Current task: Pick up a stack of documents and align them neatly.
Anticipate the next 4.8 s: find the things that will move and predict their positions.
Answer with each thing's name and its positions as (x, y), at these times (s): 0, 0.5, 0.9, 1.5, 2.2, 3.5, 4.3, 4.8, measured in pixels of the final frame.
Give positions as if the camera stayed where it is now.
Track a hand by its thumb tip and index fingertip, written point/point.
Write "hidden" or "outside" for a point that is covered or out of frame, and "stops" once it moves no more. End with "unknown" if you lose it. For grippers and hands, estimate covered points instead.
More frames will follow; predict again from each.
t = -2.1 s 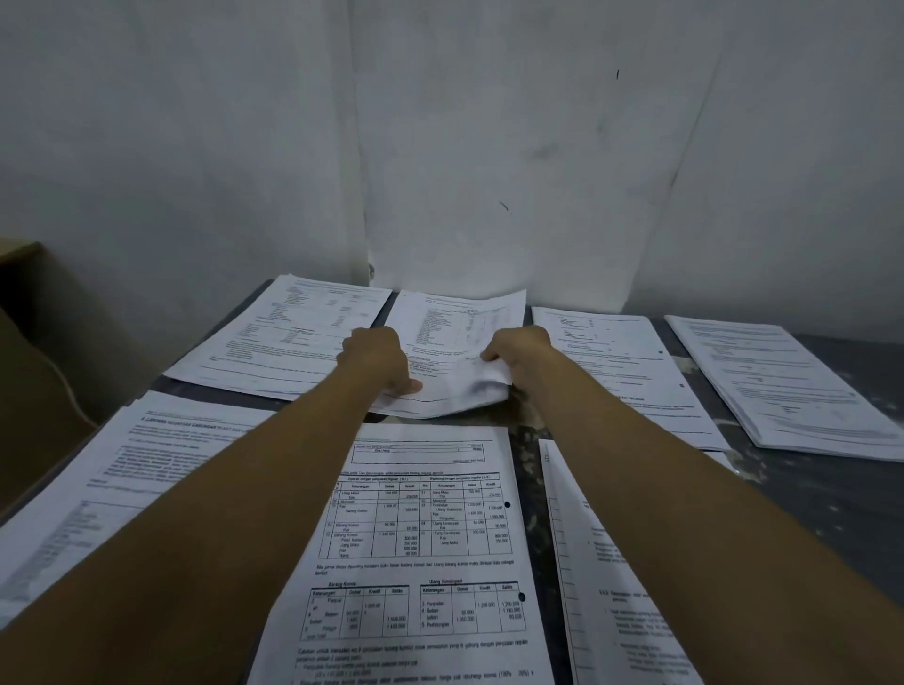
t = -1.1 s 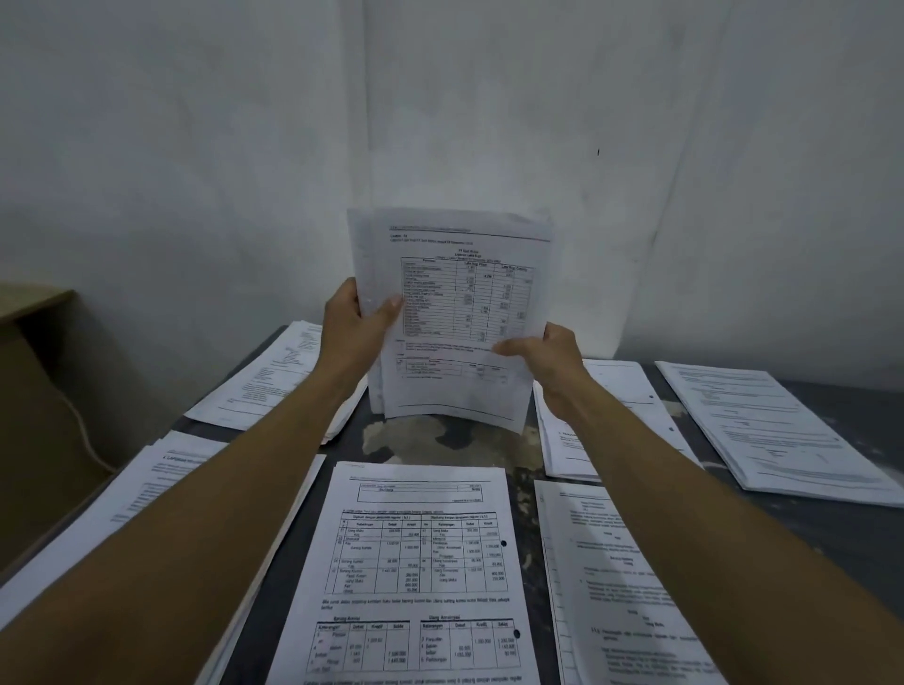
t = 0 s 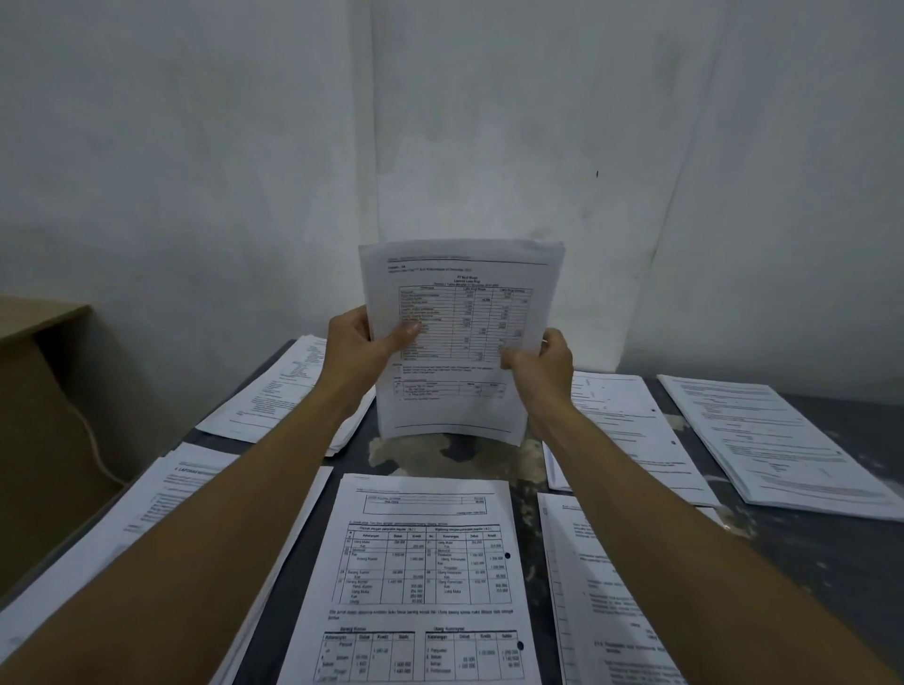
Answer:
stack of printed sheets with a large table: (458, 340) (454, 346) (454, 328) (449, 339) (449, 338) (744, 356) outside outside
left hand: (418, 327)/(406, 305) (420, 327)/(410, 305) (423, 302)/(416, 289) (426, 316)/(412, 298) (424, 316)/(410, 298) (726, 306)/(696, 285) outside outside
right hand: (501, 354)/(521, 332) (497, 352)/(507, 324) (506, 316)/(496, 308) (495, 338)/(508, 316) (492, 342)/(499, 317) (847, 331)/(843, 311) outside outside

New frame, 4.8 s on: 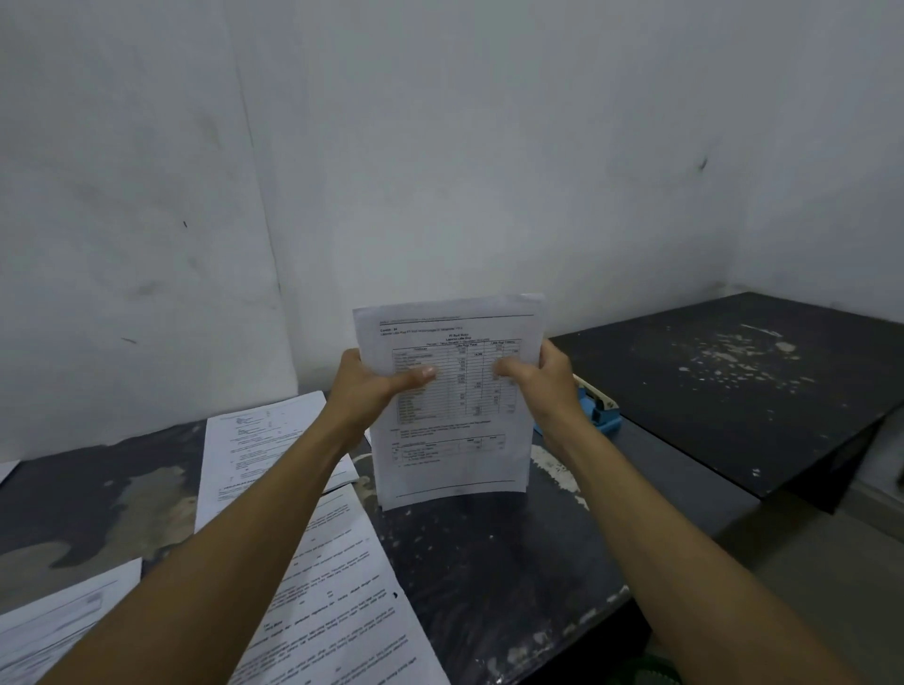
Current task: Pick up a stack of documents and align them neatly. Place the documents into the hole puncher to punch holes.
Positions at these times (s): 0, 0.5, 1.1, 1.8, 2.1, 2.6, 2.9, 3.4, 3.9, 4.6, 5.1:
stack of printed sheets with a large table: (451, 400) (450, 401) (448, 402) (454, 403) (455, 406) (457, 408) (459, 409) (459, 409) (454, 406) (464, 375) (490, 381)
left hand: (432, 368)/(421, 350) (426, 364)/(417, 348) (423, 363)/(414, 348) (433, 361)/(422, 348) (432, 358)/(422, 345) (433, 354)/(423, 344) (434, 354)/(425, 343) (433, 374)/(418, 356) (433, 380)/(420, 360) (445, 341)/(429, 326) (452, 365)/(446, 363)
right hand: (496, 365)/(504, 345) (499, 363)/(524, 318) (506, 357)/(532, 273) (506, 353)/(512, 283) (493, 356)/(496, 283) (492, 355)/(487, 290) (498, 354)/(500, 281) (513, 394)/(523, 369) (505, 394)/(507, 371) (522, 373)/(514, 366) (536, 343)/(534, 350)

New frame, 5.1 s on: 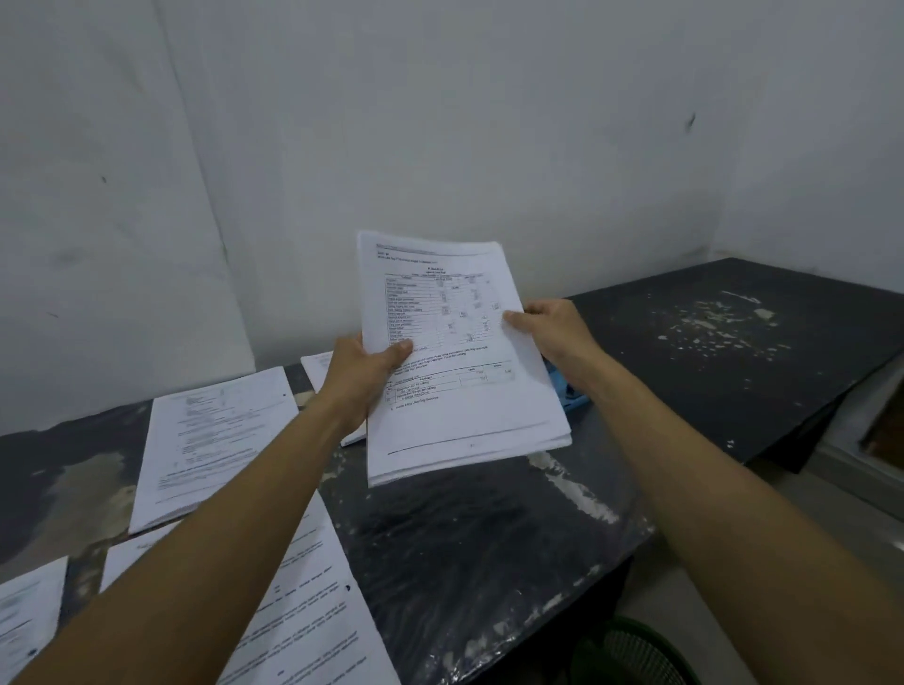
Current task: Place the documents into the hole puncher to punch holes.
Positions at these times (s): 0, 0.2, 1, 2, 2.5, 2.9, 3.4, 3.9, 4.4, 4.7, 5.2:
stack of printed sheets with a large table: (455, 356) (460, 387) (501, 416) (526, 419) (525, 419) (523, 419) (513, 419) (522, 421) (515, 417) (477, 408) (358, 341)
left hand: (413, 340)/(407, 337) (423, 375)/(417, 368) (474, 398)/(464, 390) (496, 404)/(486, 399) (496, 404)/(484, 398) (498, 403)/(487, 397) (498, 402)/(489, 396) (495, 403)/(490, 397) (484, 401)/(476, 395) (451, 385)/(445, 377) (319, 326)/(312, 319)
right hand: (505, 314)/(504, 322) (537, 311)/(532, 314) (538, 330)/(538, 359) (531, 339)/(530, 358) (530, 351)/(525, 341) (531, 353)/(524, 341) (523, 375)/(523, 353) (518, 341)/(520, 341) (533, 340)/(538, 351) (529, 338)/(522, 323) (407, 333)/(404, 331)

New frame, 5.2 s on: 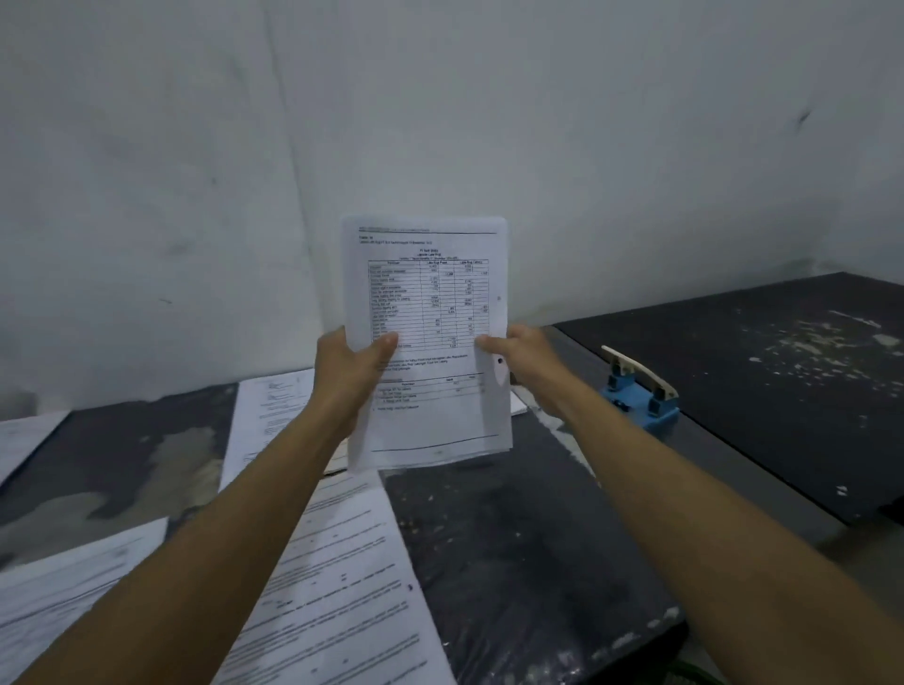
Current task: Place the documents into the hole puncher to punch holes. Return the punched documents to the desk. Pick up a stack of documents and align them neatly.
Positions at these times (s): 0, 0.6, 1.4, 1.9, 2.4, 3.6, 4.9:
stack of printed sheets with a large table: (427, 342) (156, 362) (101, 450) (93, 467) (20, 503) stops
left hand: (394, 326)/(387, 318) (100, 369)/(85, 349) (42, 454)/(19, 427) (30, 470)/(4, 443) outside outside outside
right hand: (477, 338)/(474, 335) (251, 350)/(238, 350) (177, 421)/(185, 402) (152, 438)/(165, 415) (8, 523)/(15, 500) outside outside

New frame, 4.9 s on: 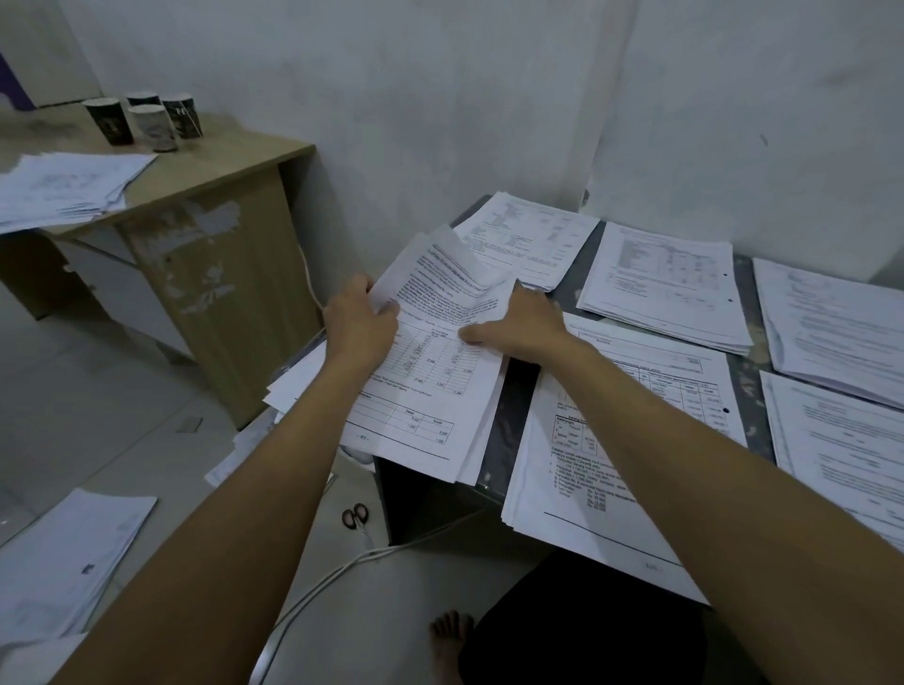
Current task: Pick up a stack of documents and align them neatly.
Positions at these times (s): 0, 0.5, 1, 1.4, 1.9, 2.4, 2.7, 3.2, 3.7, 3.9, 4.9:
stack of printed sheets with a bold heading: (417, 360) (425, 342) (436, 257) (521, 181) (789, 207) outside outside outside outside outside outside
left hand: (398, 302)/(380, 291) (389, 286)/(367, 282) (380, 201)/(372, 192) (464, 142)/(462, 130) (792, 170)/(791, 146) outside outside outside outside outside outside
right hand: (457, 332)/(491, 298) (469, 318)/(478, 295) (489, 224)/(501, 198) (602, 147)/(618, 111) outside outside outside outside outside outside outside

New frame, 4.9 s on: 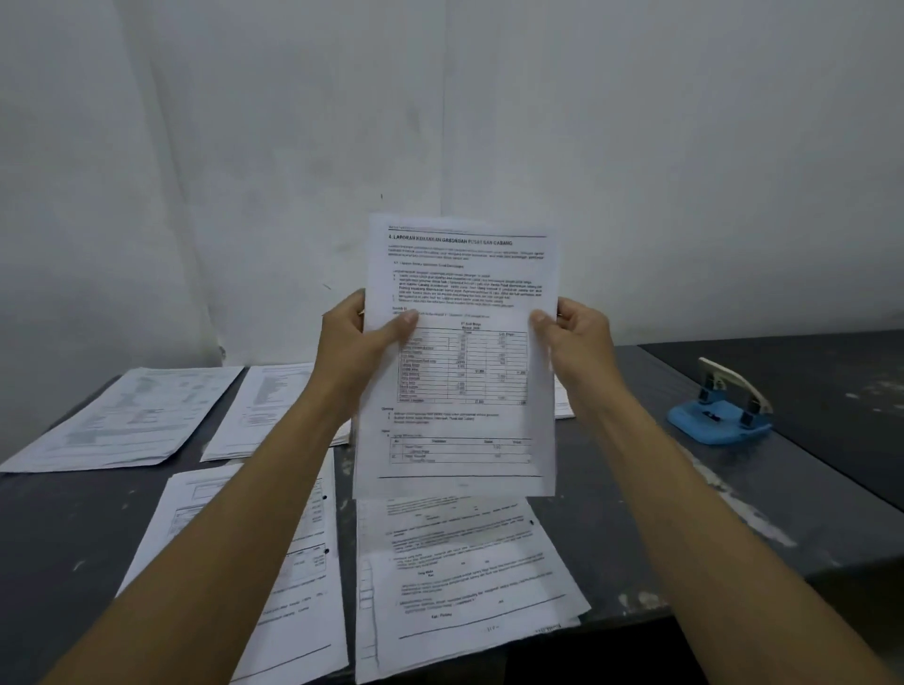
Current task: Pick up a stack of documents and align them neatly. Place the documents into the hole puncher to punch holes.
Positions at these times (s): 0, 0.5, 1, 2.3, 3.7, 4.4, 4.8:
stack of printed sheets with a bold heading: (459, 357) (572, 364) (633, 397) (690, 431) (686, 432) stops
left hand: (413, 313)/(404, 299) (524, 320)/(524, 318) (587, 355)/(588, 350) (637, 414)/(632, 405) stops
right hand: (534, 314)/(521, 315) (637, 316)/(628, 311) (714, 336)/(708, 331) (710, 362)/(707, 391) (700, 370)/(696, 369) (689, 394)/(695, 376) (693, 388)/(693, 373)

